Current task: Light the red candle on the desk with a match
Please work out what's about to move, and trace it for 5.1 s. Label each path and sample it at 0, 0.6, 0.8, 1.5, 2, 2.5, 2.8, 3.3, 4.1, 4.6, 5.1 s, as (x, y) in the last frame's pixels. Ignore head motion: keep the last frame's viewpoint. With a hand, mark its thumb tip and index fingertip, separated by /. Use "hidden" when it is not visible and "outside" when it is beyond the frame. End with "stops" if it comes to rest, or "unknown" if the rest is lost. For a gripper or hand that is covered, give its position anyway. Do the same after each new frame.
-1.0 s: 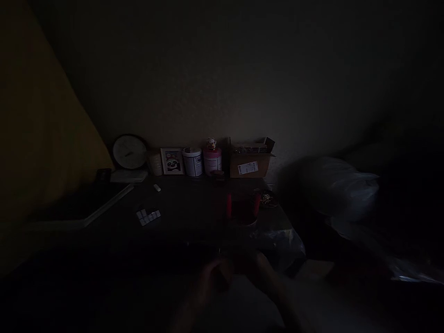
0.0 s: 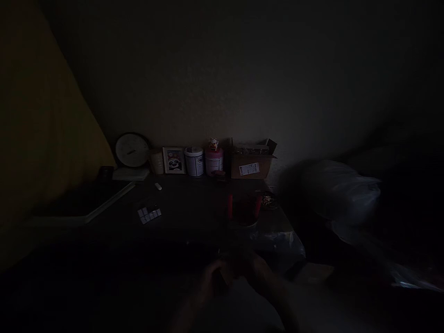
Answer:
small matchbox: (227, 273) (227, 268) (225, 267) (223, 263) (223, 263) (227, 259) (229, 259) (229, 260) (227, 257) (227, 254) (221, 252)
left hand: (224, 259)/(232, 264) (221, 257)/(226, 257) (221, 256)/(224, 258) (215, 246)/(220, 245) (216, 246)/(221, 248) (224, 253)/(224, 245) (228, 252)/(229, 244) (224, 253)/(226, 244) (224, 249)/(228, 241) (218, 256)/(222, 247) (211, 252)/(216, 244)
right hand: (241, 260)/(233, 257) (246, 246)/(241, 244) (246, 246)/(242, 250) (230, 261)/(230, 261) (231, 259)/(229, 255) (236, 254)/(235, 248) (237, 251)/(236, 249) (247, 243)/(248, 236) (247, 244)/(247, 244) (241, 249)/(238, 245) (243, 242)/(237, 244)

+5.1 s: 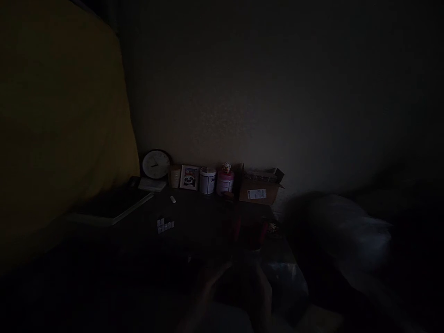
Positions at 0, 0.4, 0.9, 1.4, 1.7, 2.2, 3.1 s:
small matchbox: (228, 272) (226, 279) (224, 277) (194, 285) (191, 287) stops
wooden matchstick: hidden hidden (251, 260) (257, 255) (256, 253) (255, 250) (250, 238)
left hand: (219, 269)/(224, 264) (219, 268)/(225, 265) (220, 271)/(221, 265) (192, 277)/(192, 274) (188, 282)/(188, 277) (181, 278)/(188, 276) (182, 293)/(183, 284)
right hand: (247, 266)/(241, 267) (251, 281)/(251, 272) (257, 267)/(255, 258) (261, 263)/(260, 257) (261, 262)/(260, 255) (259, 259)/(257, 257) (254, 245)/(254, 243)

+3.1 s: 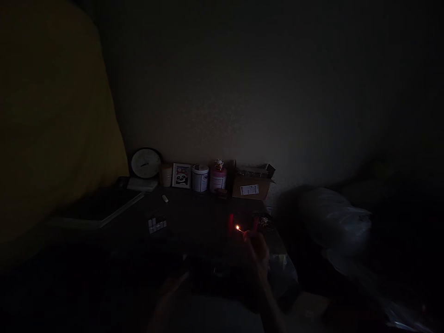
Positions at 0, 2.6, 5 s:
wooden matchstick: (241, 231) (236, 214) (249, 244)
left hand: (175, 289)/(177, 281) (177, 271)/(183, 265) (185, 272)/(187, 271)
right hand: (246, 237)/(246, 236) (240, 217)/(239, 217) (250, 246)/(249, 256)

